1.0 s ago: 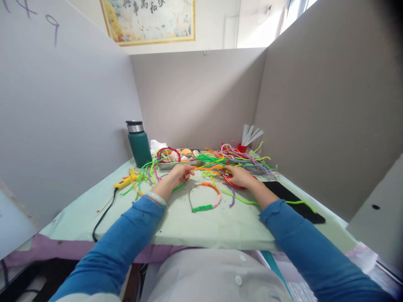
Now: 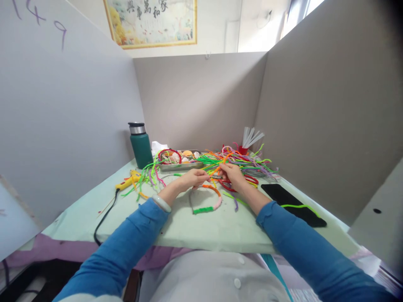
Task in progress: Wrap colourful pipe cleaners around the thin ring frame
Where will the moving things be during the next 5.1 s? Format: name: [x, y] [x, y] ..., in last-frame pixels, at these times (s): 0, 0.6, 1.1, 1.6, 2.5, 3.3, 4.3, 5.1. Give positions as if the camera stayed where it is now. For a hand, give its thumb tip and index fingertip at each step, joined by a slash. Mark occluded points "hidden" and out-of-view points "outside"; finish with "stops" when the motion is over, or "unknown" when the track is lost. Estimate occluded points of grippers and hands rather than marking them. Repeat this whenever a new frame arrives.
orange pipe cleaner: [217, 167] [221, 165] [218, 164] [215, 166] [209, 166] [209, 169] [205, 172] [201, 172]
left hand: [210, 177]/[209, 181] [207, 175]/[205, 179] [206, 176]/[205, 181] [204, 175]/[203, 180] [204, 169]/[203, 173] [206, 174]/[205, 180] [205, 174]/[204, 177] [200, 170]/[199, 173]

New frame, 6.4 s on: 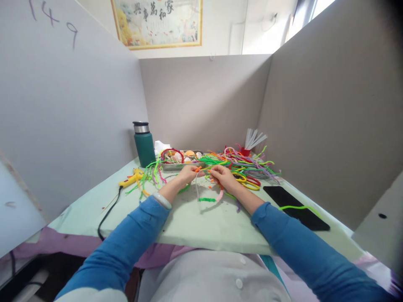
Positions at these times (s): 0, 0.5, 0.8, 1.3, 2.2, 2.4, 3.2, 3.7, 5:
thin ring frame wrapped in green, pink and orange: [209, 188] [208, 189] [209, 189] [210, 185] [208, 182] [206, 183] stops
orange pipe cleaner: [200, 169] [203, 170] [204, 171] [207, 172] [207, 171] [207, 169] stops
left hand: [206, 173]/[201, 177] [199, 165]/[196, 165] [202, 170]/[201, 173] [207, 173]/[207, 172] [208, 172]/[208, 172] [208, 170]/[208, 173] [208, 169]/[209, 175] stops

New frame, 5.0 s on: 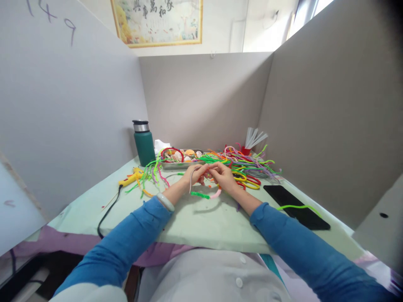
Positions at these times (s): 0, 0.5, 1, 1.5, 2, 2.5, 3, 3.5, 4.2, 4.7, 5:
orange pipe cleaner: [210, 167] [209, 168] [209, 168] [208, 169] [209, 169] [208, 169] [209, 170] [210, 171] [210, 170] [212, 168] [204, 187]
left hand: [209, 166]/[209, 173] [210, 169]/[208, 176] [211, 170]/[210, 177] [210, 170]/[210, 176] [210, 171]/[210, 177] [210, 171]/[210, 176] [211, 170]/[209, 176] [213, 173]/[210, 180] [212, 172]/[209, 181] [211, 171]/[208, 181] [212, 170]/[212, 181]

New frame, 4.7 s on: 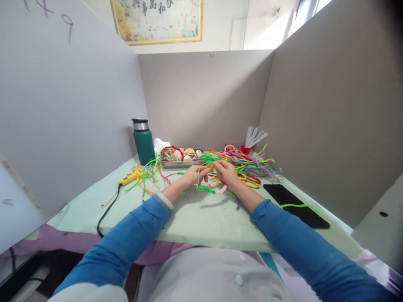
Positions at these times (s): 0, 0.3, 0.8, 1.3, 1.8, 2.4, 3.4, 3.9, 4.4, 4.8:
thin ring frame wrapped in green, pink and orange: [212, 179] [213, 179] [212, 186] [210, 187] [209, 186] [209, 187] stops
orange pipe cleaner: [212, 167] [204, 185] [205, 196] [203, 195] [202, 193] [203, 195] [203, 193] [193, 160] [190, 161] [196, 167]
left hand: [212, 169]/[208, 180] [212, 169]/[212, 180] [206, 171]/[209, 169] [207, 174]/[207, 173] [209, 174]/[206, 177] [200, 167]/[200, 162] [208, 170]/[205, 172] [203, 159]/[204, 172] [208, 169]/[206, 173] [208, 173]/[206, 175]
right hand: [214, 163]/[215, 166] [214, 164]/[216, 168] [209, 170]/[212, 174] [209, 170]/[211, 174] [210, 170]/[211, 174] [209, 170]/[212, 175] [207, 171]/[209, 175] [206, 174]/[207, 178] [208, 169]/[211, 177] [208, 170]/[212, 177]

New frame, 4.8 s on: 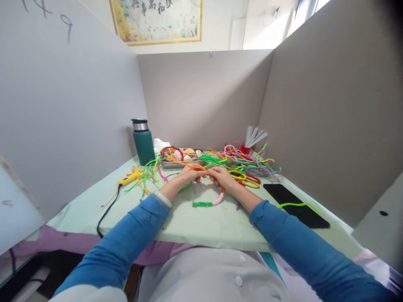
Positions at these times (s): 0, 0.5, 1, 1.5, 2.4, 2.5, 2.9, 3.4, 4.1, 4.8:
orange pipe cleaner: [196, 167] [190, 159] [194, 154] [197, 157] [209, 170] [210, 171] [212, 174] [198, 159] [212, 169] [210, 169]

